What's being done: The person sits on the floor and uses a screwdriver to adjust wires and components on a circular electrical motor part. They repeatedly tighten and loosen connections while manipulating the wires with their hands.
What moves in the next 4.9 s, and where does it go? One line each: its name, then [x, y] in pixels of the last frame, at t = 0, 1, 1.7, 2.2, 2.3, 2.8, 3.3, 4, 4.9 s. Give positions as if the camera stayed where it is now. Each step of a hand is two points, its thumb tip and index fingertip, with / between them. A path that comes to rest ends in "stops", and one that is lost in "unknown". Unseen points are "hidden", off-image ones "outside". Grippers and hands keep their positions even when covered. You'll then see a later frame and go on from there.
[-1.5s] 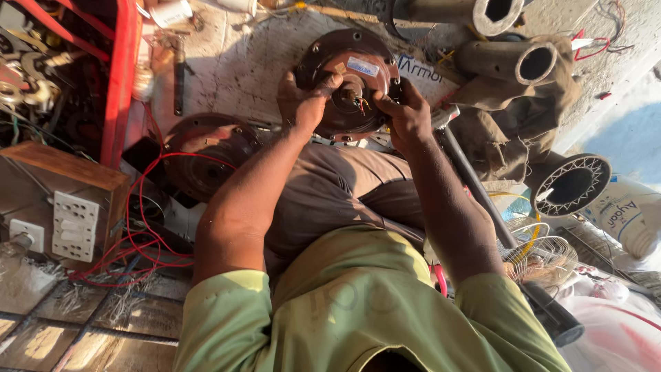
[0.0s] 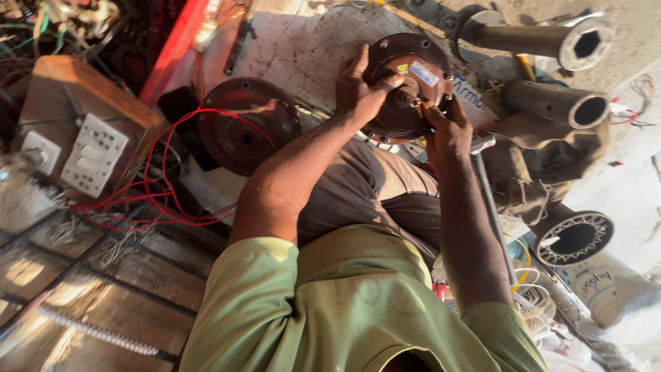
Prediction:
brown fan motor housing with shaft and wires: [405, 87] [405, 97] [412, 95] [414, 93] [413, 95] [412, 94] [412, 75] [409, 84] [409, 84]
small dark screws: hidden hidden hidden outside outside hidden hidden [456, 122] [450, 115]
left hand: [401, 79]/[363, 43] [401, 88]/[367, 50] [404, 90]/[371, 56] [406, 89]/[374, 54] [406, 91]/[374, 55] [404, 87]/[375, 53] [408, 72]/[370, 39] [400, 83]/[353, 60] [403, 81]/[357, 55]
right hand: [430, 106]/[436, 90] outside [580, 27]/[597, 12] outside outside outside outside [457, 128]/[460, 122] [453, 120]/[454, 114]

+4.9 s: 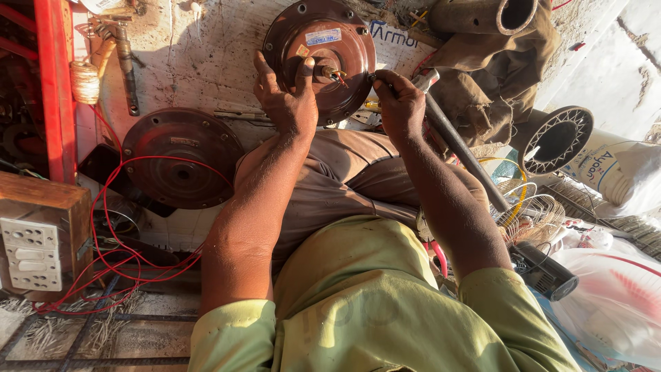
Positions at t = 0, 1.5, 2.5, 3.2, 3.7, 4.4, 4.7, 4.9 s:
left hand: [310, 62]/[254, 52] [313, 63]/[256, 50] [314, 64]/[258, 51] [315, 64]/[259, 52] [316, 65]/[261, 53] [310, 83]/[279, 101] [327, 87]/[324, 50] [341, 79]/[342, 63]
right hand: [377, 81]/[376, 74] [367, 80]/[369, 72] [371, 80]/[375, 77] [374, 78]/[382, 85] [375, 71]/[382, 80] [399, 85]/[392, 81] [409, 99]/[404, 94] [405, 104]/[401, 97]

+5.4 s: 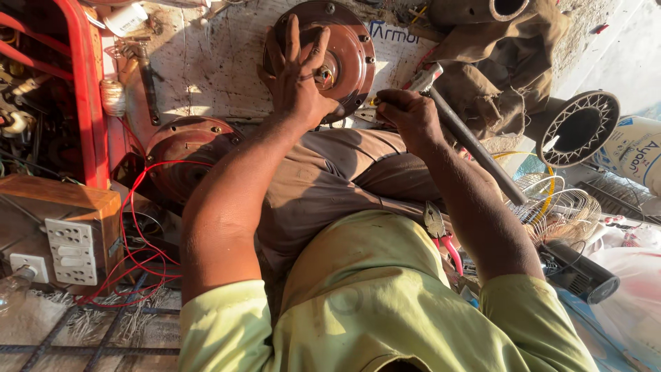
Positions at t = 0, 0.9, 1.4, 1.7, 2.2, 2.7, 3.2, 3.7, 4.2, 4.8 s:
left hand: [333, 103]/[326, 31] [328, 96]/[324, 28] [332, 98]/[320, 28] [335, 97]/[320, 29] [338, 98]/[320, 30] [330, 101]/[321, 33] [336, 102]/[322, 31] [335, 100]/[319, 30] [332, 96]/[322, 30] [343, 96]/[313, 31]
right hand: [382, 104]/[379, 93] [365, 96]/[365, 84] [363, 89]/[364, 83] [364, 90]/[365, 88] [367, 91]/[361, 85] [365, 91]/[366, 92] [362, 83]/[365, 91] [366, 81]/[370, 99] [363, 79]/[369, 93] [369, 83]/[366, 91]

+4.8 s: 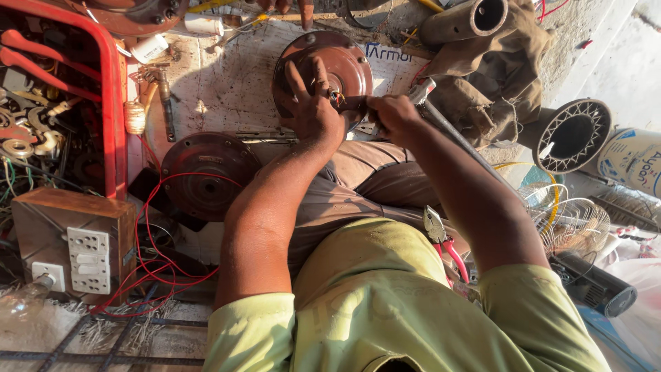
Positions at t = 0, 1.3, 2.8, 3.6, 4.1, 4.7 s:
brown fan motor housing with shaft and wires: [322, 84] [326, 79] [334, 75] stops
left hand: [345, 114]/[315, 56] [333, 120]/[308, 51] [346, 120]/[316, 55] [344, 120]/[313, 54] [341, 117]/[313, 53] [349, 118]/[313, 56]
right hand: [371, 102]/[368, 109] [367, 112]/[365, 102] [379, 106]/[373, 98] [384, 104]/[384, 95] [381, 103]/[376, 94] [379, 101]/[374, 95]

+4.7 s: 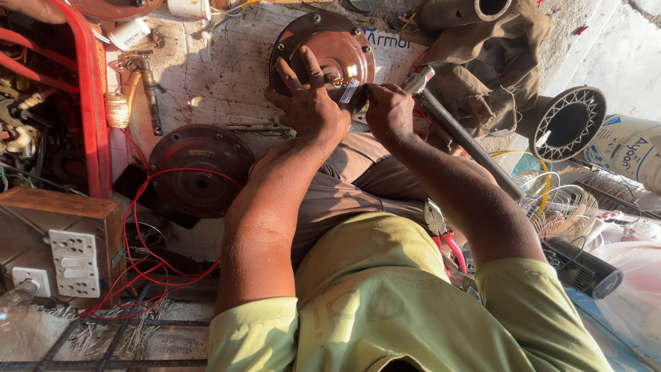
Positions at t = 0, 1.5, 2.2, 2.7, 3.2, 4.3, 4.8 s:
brown fan motor housing with shaft and wires: [322, 68] [320, 64] [321, 65] [325, 66] [336, 67] [332, 64] [331, 65]
left hand: [339, 111]/[301, 45] [339, 112]/[301, 45] [326, 100]/[274, 52] [284, 95]/[275, 87] [298, 91]/[292, 84] [291, 89]/[285, 82] [282, 89]/[278, 83]
right hand: [371, 93]/[365, 87] [376, 91]/[375, 82] [370, 92]/[364, 85] [373, 89]/[369, 82] [375, 85]/[375, 80] stops

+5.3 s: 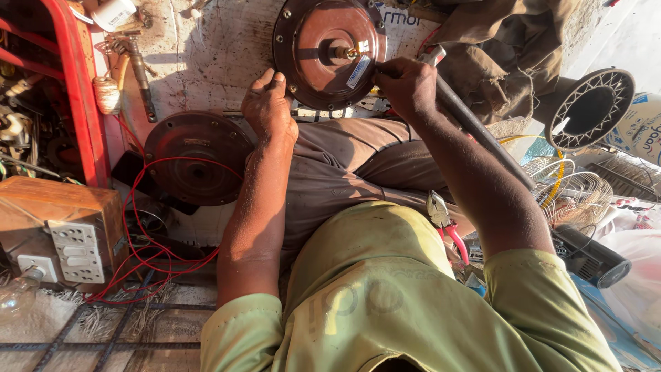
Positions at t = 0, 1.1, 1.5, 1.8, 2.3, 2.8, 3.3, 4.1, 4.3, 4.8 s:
small yellow screwdriver: hidden [381, 93] [381, 93] [381, 93] [379, 90] [421, 49] [398, 90] [432, 88] [463, 46] [426, 26]
left hand: [278, 76]/[274, 70] [278, 81]/[272, 74] [276, 81]/[272, 75] [279, 82]/[273, 74] [361, 86]/outside [311, 63]/outside [337, 57]/outside [358, 57]/outside [355, 60]/outside [351, 60]/outside
right hand: [378, 76]/[381, 70] [385, 75]/[385, 69] [378, 74]/[378, 63] [403, 47]/[404, 42] [385, 94]/[383, 89] [417, 59]/[423, 41] [386, 98]/[388, 89] [420, 95]/[424, 78] [439, 55]/[442, 48] [409, 38]/[411, 32]

